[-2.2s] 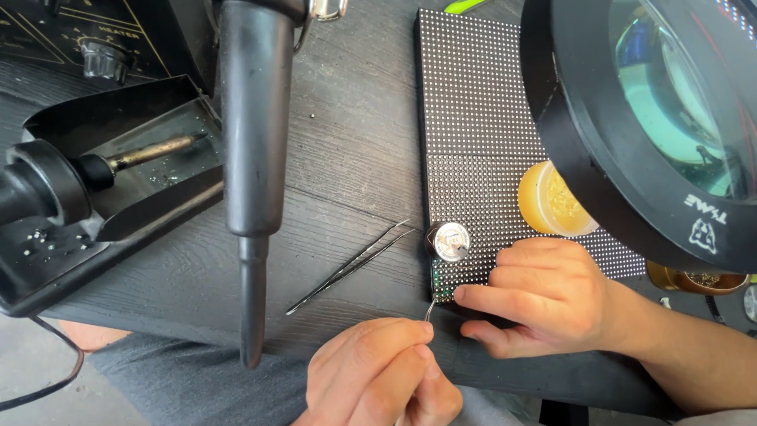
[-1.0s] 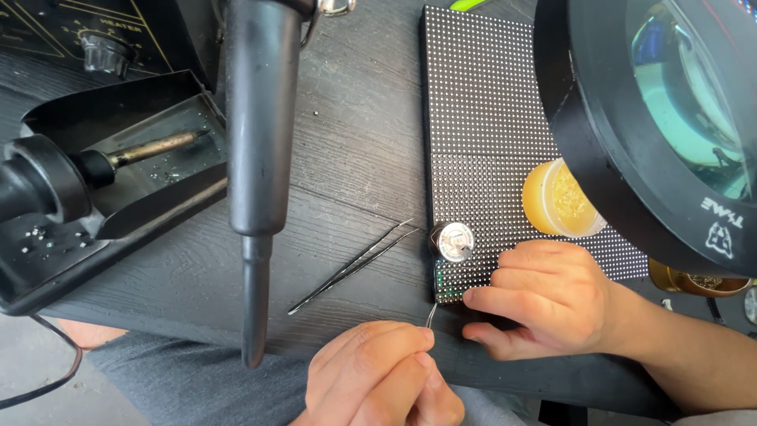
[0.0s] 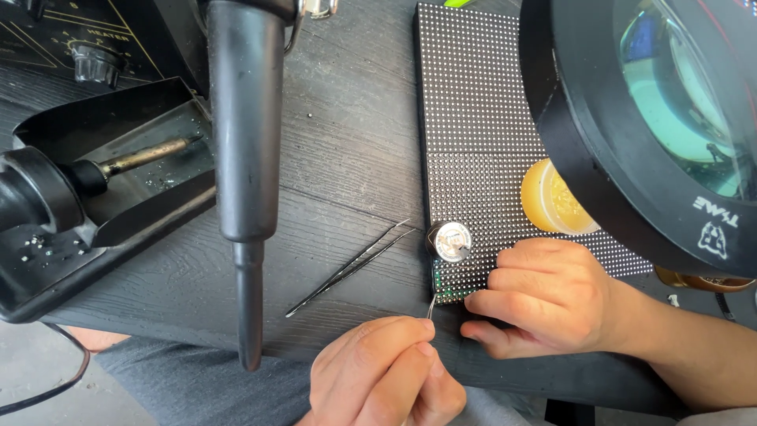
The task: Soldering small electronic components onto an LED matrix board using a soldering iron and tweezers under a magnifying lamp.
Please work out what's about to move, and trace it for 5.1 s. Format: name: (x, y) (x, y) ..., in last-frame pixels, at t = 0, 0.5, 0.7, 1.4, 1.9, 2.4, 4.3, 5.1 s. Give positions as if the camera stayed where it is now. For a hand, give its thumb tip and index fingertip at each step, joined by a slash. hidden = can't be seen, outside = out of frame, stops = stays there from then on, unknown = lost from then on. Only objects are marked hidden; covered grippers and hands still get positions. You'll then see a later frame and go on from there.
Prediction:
silver tweezers: (429, 311) (430, 315) (430, 317) (426, 323) (418, 338) (420, 332) (438, 314) (440, 314)
left hand: (424, 359)/(424, 350) (425, 363)/(421, 359) (427, 366)/(423, 360) (421, 364)/(422, 362) (407, 389)/(403, 382) (407, 381)/(406, 380) (439, 361)/(434, 356) (440, 361)/(436, 357)
right hand: (468, 331)/(473, 300) (467, 330)/(473, 300) (466, 330)/(465, 298) (456, 332)/(436, 302) (449, 318)/(434, 305) (466, 337)/(450, 313) (478, 327)/(498, 310) (480, 330)/(504, 312)

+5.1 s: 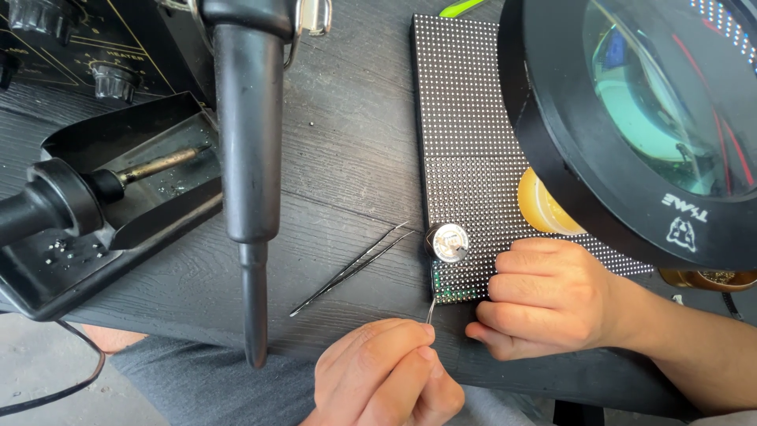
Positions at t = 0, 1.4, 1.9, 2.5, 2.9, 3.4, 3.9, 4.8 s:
silver tweezers: (429, 315) (369, 240) (383, 255) (355, 284) stops
blue solder wire spool: hidden outside outside outside outside outside (684, 404) (628, 411)
small round silver-topped cylinder: (448, 243) (448, 243) (448, 243) (448, 243) (448, 243) (451, 238) (465, 259) (495, 273)
left hand: (427, 360)/(424, 356) (404, 284)/(410, 298) (417, 320)/(438, 340) outside (653, 422)/outside (564, 324)/(546, 299) (553, 328)/(568, 330) outside
right hand: (470, 331)/(494, 314) outside/(626, 425) (728, 243)/(721, 198) outside (639, 423)/(654, 411) (637, 413)/(666, 403) (620, 383)/(641, 366) (587, 398)/(603, 367)

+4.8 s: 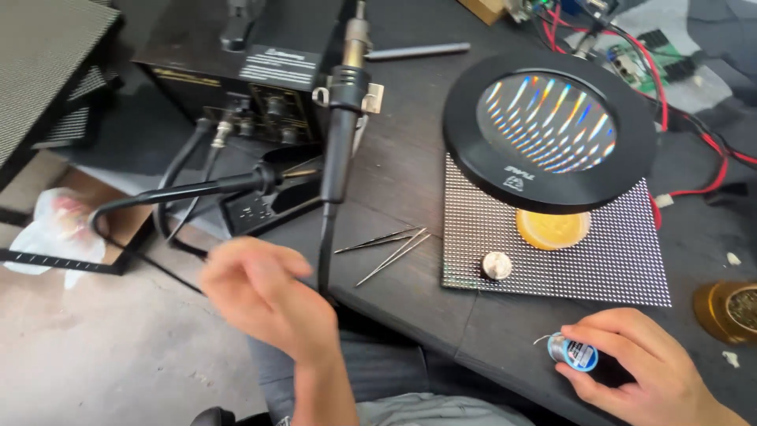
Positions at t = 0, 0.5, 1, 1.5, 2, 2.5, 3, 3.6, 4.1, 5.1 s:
silver tweezers: (394, 258) (394, 258) (394, 258) (394, 258) (394, 258) (394, 258) (394, 258) (394, 258) (394, 258) (381, 273)
blue solder wire spool: (574, 351) (565, 359) (542, 355) (500, 338) (504, 336) (504, 337) (505, 338) (509, 339) (496, 328) (464, 349)
black-handled soldering iron: (227, 185) (218, 185) (291, 260) (357, 327) (358, 328) (358, 328) (359, 328) (358, 330) (338, 327) (299, 386)
left hand: (263, 249)/(269, 262) (159, 191)/(182, 185) unknown
right hand: (562, 364)/(568, 330) (552, 375)/(560, 334) (532, 372)/(545, 334) (487, 355)/(498, 321) (490, 355)/(500, 321) (489, 353)/(499, 322) (490, 354)/(500, 322) (493, 353)/(504, 322) (488, 333)/(489, 311) (383, 261)/(392, 269)

